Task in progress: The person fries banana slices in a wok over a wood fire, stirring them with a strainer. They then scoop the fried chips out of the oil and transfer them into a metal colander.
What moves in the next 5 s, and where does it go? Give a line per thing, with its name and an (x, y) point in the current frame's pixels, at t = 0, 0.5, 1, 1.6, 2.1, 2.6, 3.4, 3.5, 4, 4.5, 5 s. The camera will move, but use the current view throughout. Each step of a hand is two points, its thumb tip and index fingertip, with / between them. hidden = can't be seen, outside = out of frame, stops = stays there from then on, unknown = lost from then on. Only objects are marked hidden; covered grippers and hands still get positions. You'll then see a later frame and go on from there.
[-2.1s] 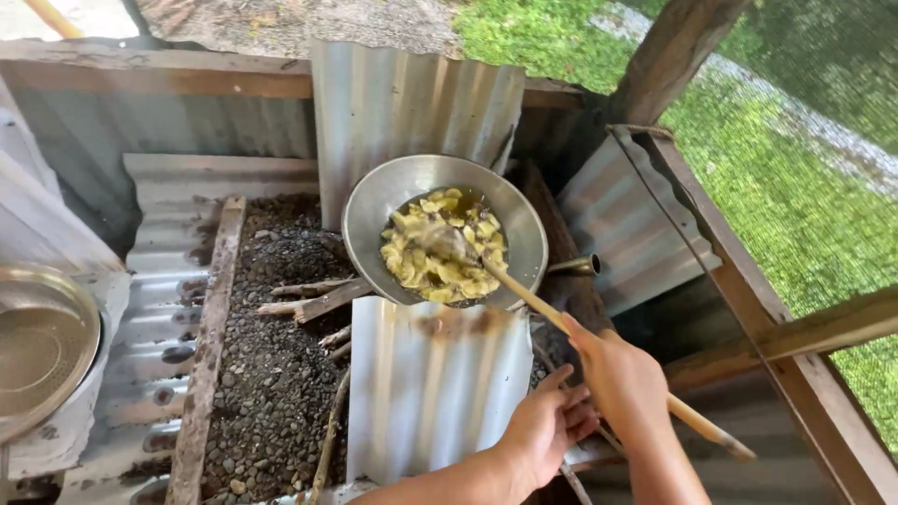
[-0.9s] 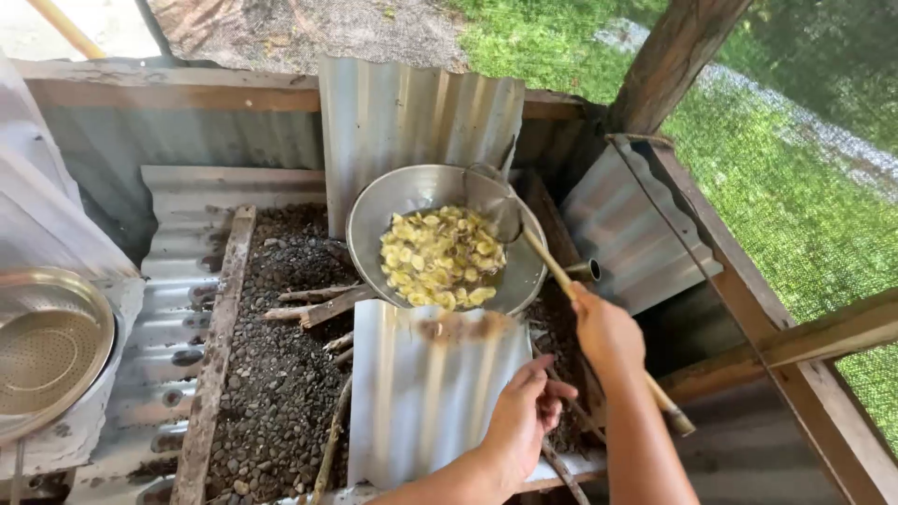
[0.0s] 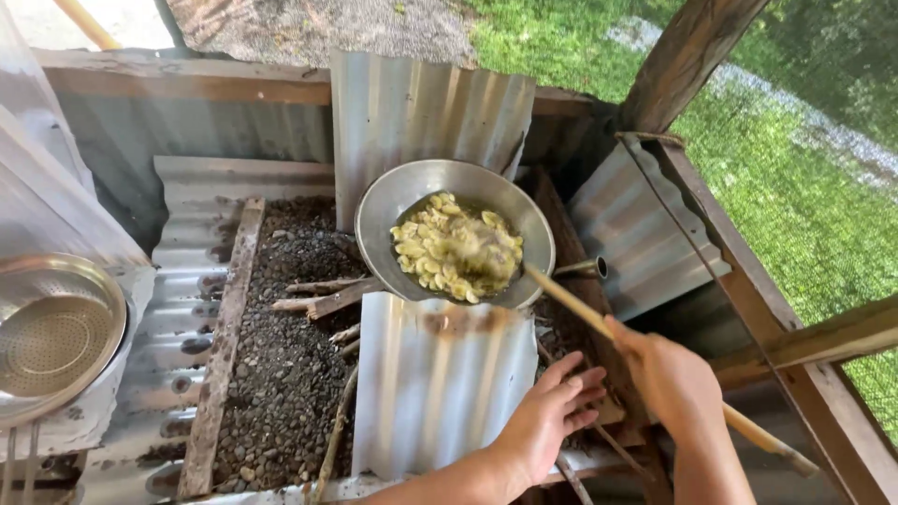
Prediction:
wire strainer with long wooden handle: (584, 311) (561, 291) (555, 296) (561, 308) (609, 276) (569, 270) (543, 311) (530, 311) (556, 297) (552, 284) (557, 312)
batch of yellow banana slices: (456, 251) (443, 264) (449, 257) (456, 247) (468, 253) (448, 253) (439, 249) (432, 249) (446, 243) (434, 259) (441, 253)
left hand: (574, 383)/(578, 359) (568, 378)/(558, 349) (543, 368)/(556, 360) (595, 374)/(604, 353) (629, 368)/(613, 342) (593, 361)/(577, 338) (543, 355)/(538, 336) (538, 354)/(537, 328) (539, 360)/(535, 340) (527, 350)/(526, 336) (534, 353)/(539, 349)
right hand: (632, 356)/(614, 322) (594, 319)/(585, 290) (597, 341)/(587, 311) (610, 355)/(593, 321) (651, 316)/(640, 289) (595, 309)/(592, 289) (571, 352)/(569, 326) (562, 353)/(557, 324) (586, 334)/(581, 307) (574, 309)/(572, 286) (597, 360)/(583, 325)

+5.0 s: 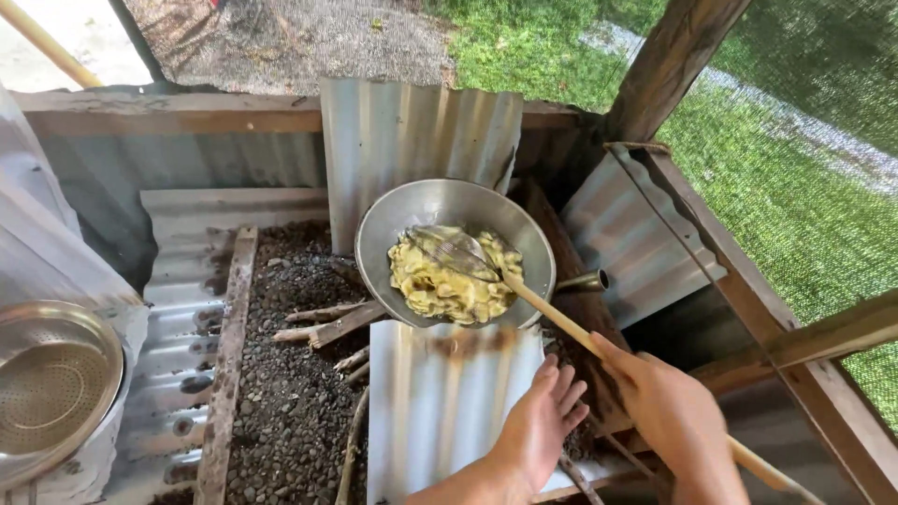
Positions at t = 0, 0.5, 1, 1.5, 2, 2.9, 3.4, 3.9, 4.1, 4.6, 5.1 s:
wire strainer with long wooden handle: (568, 327) (583, 346) (567, 317) (555, 316) (549, 332) (585, 352) (611, 335) (582, 303) (605, 293) (553, 312) (549, 289)
metal colander with handle: (43, 391) (43, 391) (43, 391) (43, 391) (43, 391) (43, 391) (74, 351) (101, 316) (111, 303) (226, 321) (291, 283)
batch of yellow banana slices: (452, 276) (448, 266) (450, 272) (448, 269) (444, 275) (452, 266) (448, 276) (453, 262) (453, 262) (443, 279) (450, 255)
left hand: (549, 369)/(551, 363) (568, 386)/(567, 377) (561, 378)/(565, 364) (556, 377)/(562, 364) (472, 394)/(480, 352) unknown
right hand: (613, 373)/(595, 339) (638, 388)/(615, 351) (598, 350)/(590, 327) (586, 350)/(580, 324) (579, 367)/(570, 338) (626, 384)/(621, 354) (658, 357)/(644, 332) (627, 337)/(617, 311) (647, 338)/(645, 311) (586, 338)/(586, 319) (577, 323)/(577, 302)

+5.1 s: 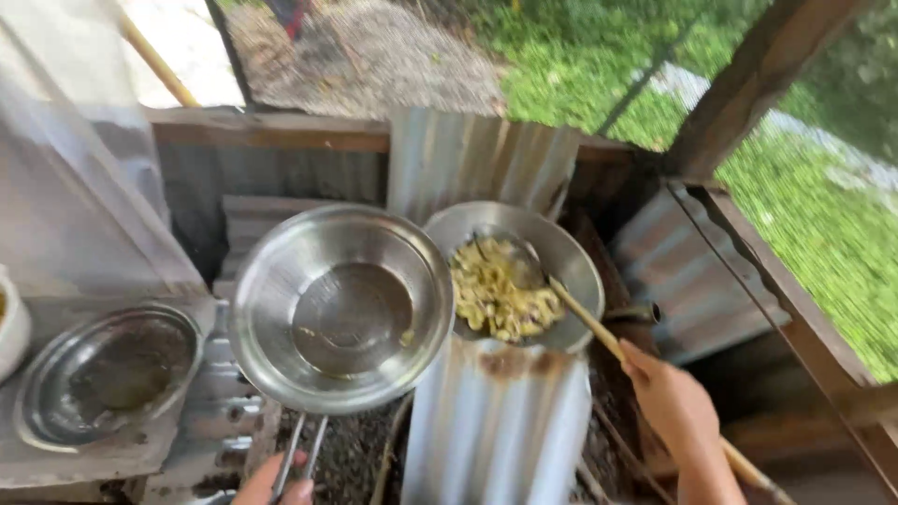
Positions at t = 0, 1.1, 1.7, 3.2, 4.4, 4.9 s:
wire strainer with long wooden handle: (599, 331) (631, 318) (604, 362) (640, 361) (609, 360) (638, 355)
metal colander with handle: (345, 309) (326, 298) (310, 300) (291, 307) (342, 282) (343, 290)
batch of yellow banana slices: (501, 290) (500, 306) (474, 312) (502, 296) (516, 303) (511, 306)
left hand: (314, 481)/(304, 457) (298, 479)/(291, 454) (277, 474)/(267, 451) (278, 466)/(266, 444) (293, 457)/(291, 437) (304, 455)/(299, 434)
right hand: (629, 367)/(628, 346) (666, 361)/(660, 336) (635, 377)/(628, 364) (697, 400)/(679, 368) (652, 402)/(637, 370) (677, 393)/(667, 365)

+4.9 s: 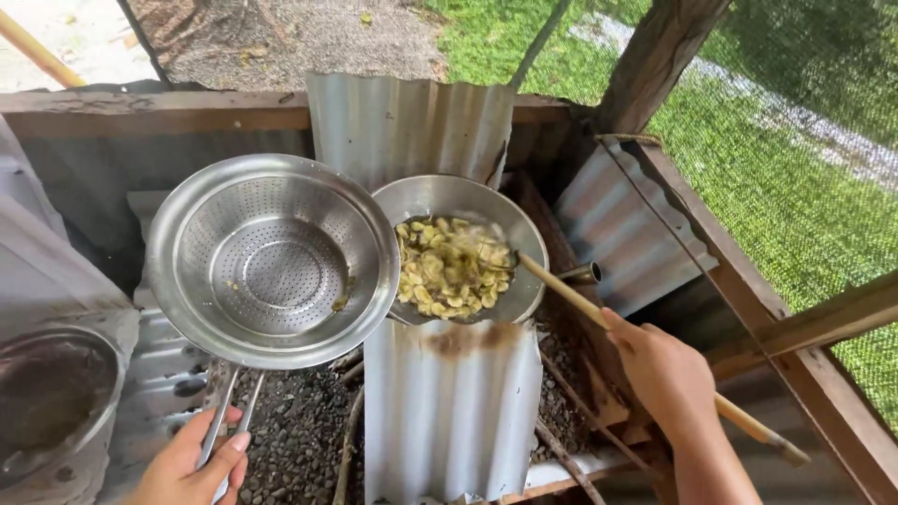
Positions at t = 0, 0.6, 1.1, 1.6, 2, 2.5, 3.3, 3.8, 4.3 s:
wire strainer with long wooden handle: (579, 302) (559, 273) (581, 269) (536, 313) (555, 306) (581, 286) (603, 271) (562, 317) (574, 288)
metal colander with handle: (274, 262) (256, 265) (256, 271) (252, 270) (252, 272) (300, 249) (400, 230) (358, 182) (351, 213)
batch of yellow banana slices: (452, 265) (443, 269) (443, 269) (420, 278) (426, 270) (458, 255) (436, 267) (446, 284) (458, 268)
left hand: (248, 439)/(242, 418) (232, 446)/(228, 424) (225, 455)/(222, 430) (223, 455)/(219, 431) (225, 448)/(220, 426) (263, 404)/(257, 386) (344, 349)/(345, 341) (316, 317)/(312, 317) (307, 343)/(304, 340)
right hand: (615, 335)/(606, 309) (584, 311)/(579, 291) (611, 304)/(601, 286) (566, 325)/(557, 315) (586, 321)/(576, 310) (617, 315)/(608, 300) (635, 330)/(632, 294) (594, 338)/(583, 320) (607, 304)/(595, 295)

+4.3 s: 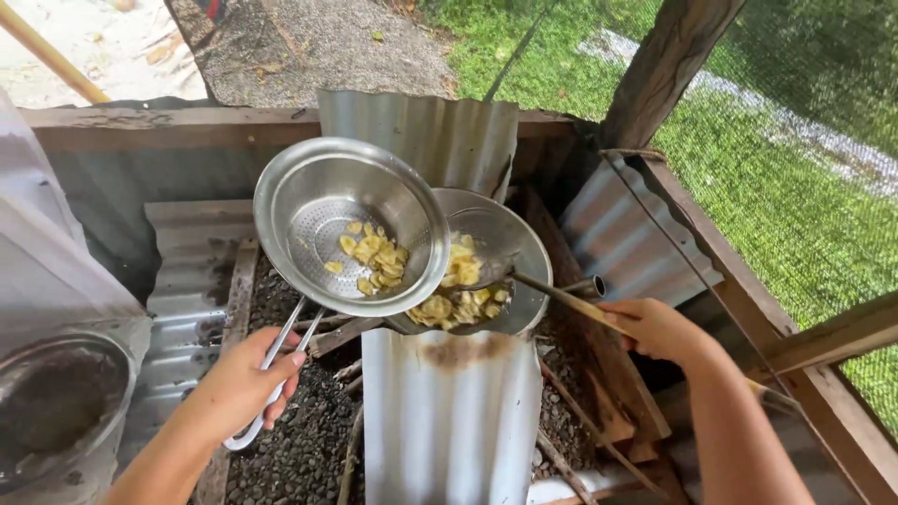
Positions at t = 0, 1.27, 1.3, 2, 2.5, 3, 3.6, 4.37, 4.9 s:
wire strainer with long wooden handle: (575, 303) (568, 301) (562, 301) (570, 313) (580, 297) (552, 288) (591, 298) (556, 315) (613, 269)
metal colander with handle: (352, 227) (379, 205) (378, 200) (349, 227) (327, 228) (386, 233) (380, 225) (346, 212) (370, 235)
batch of yellow banana slices: (457, 282) (405, 240) (403, 237) (377, 259) (357, 260) (413, 257) (408, 257) (380, 246) (392, 267)
left hand: (306, 354)/(304, 351) (329, 328)/(326, 324) (327, 327)/(325, 323) (305, 352)/(302, 350) (278, 357)/(275, 355) (331, 346)/(334, 341) (319, 334)/(323, 333) (290, 339)/(292, 339) (314, 354)/(311, 349)
right hand: (609, 320)/(598, 311) (596, 325)/(589, 311) (594, 327)/(586, 311) (605, 331)/(593, 314) (612, 313)/(602, 304) (607, 340)/(591, 303) (633, 338)/(619, 309) (589, 328)/(577, 322) (665, 318)/(658, 292)

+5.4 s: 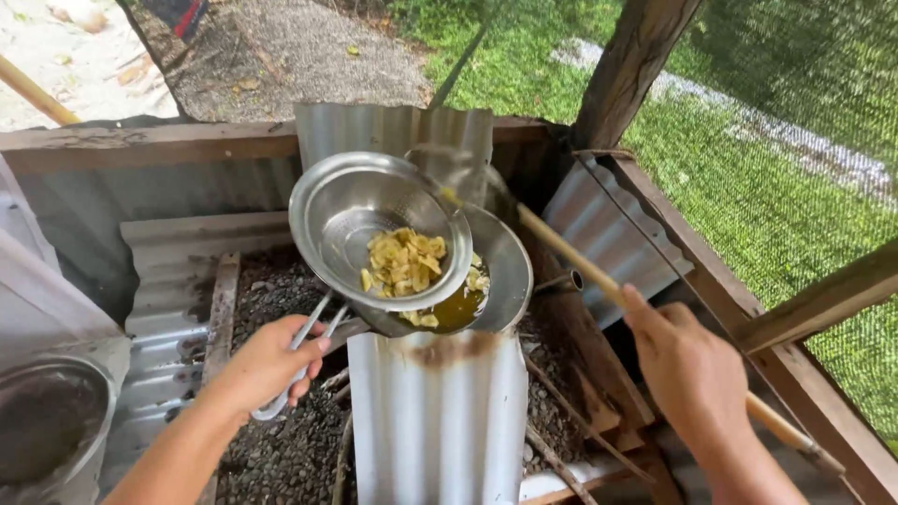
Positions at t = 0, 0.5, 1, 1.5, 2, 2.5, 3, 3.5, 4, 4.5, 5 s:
wire strainer with long wooden handle: (585, 268) (522, 291) (571, 296) (531, 311) (580, 252) (565, 270) (569, 290) (511, 309) (545, 308) (580, 265) (573, 272)
metal colander with handle: (380, 233) (372, 194) (353, 208) (324, 214) (338, 226) (384, 230) (379, 198) (369, 192) (350, 200) (366, 222) (378, 218)
batch of yellow banana slices: (403, 262) (398, 228) (379, 242) (353, 247) (364, 258) (399, 261) (398, 231) (388, 227) (374, 234) (384, 252) (397, 247)
left hand: (327, 346)/(328, 341) (321, 316)/(322, 315) (301, 328)/(300, 325) (276, 337)/(276, 337) (296, 342)/(294, 339) (335, 336)/(335, 335) (330, 312)/(329, 308) (321, 309)/(320, 305) (305, 317)/(305, 314) (320, 329)/(320, 325) (335, 324)/(335, 322)
right hand: (633, 326)/(624, 293) (552, 316)/(549, 306) (608, 320)/(599, 304) (561, 318)/(553, 313) (627, 291)/(623, 272) (616, 326)/(603, 286) (606, 320)/(594, 299) (532, 321)/(528, 313) (579, 326)/(571, 314) (621, 320)/(614, 292) (615, 330)/(608, 299)

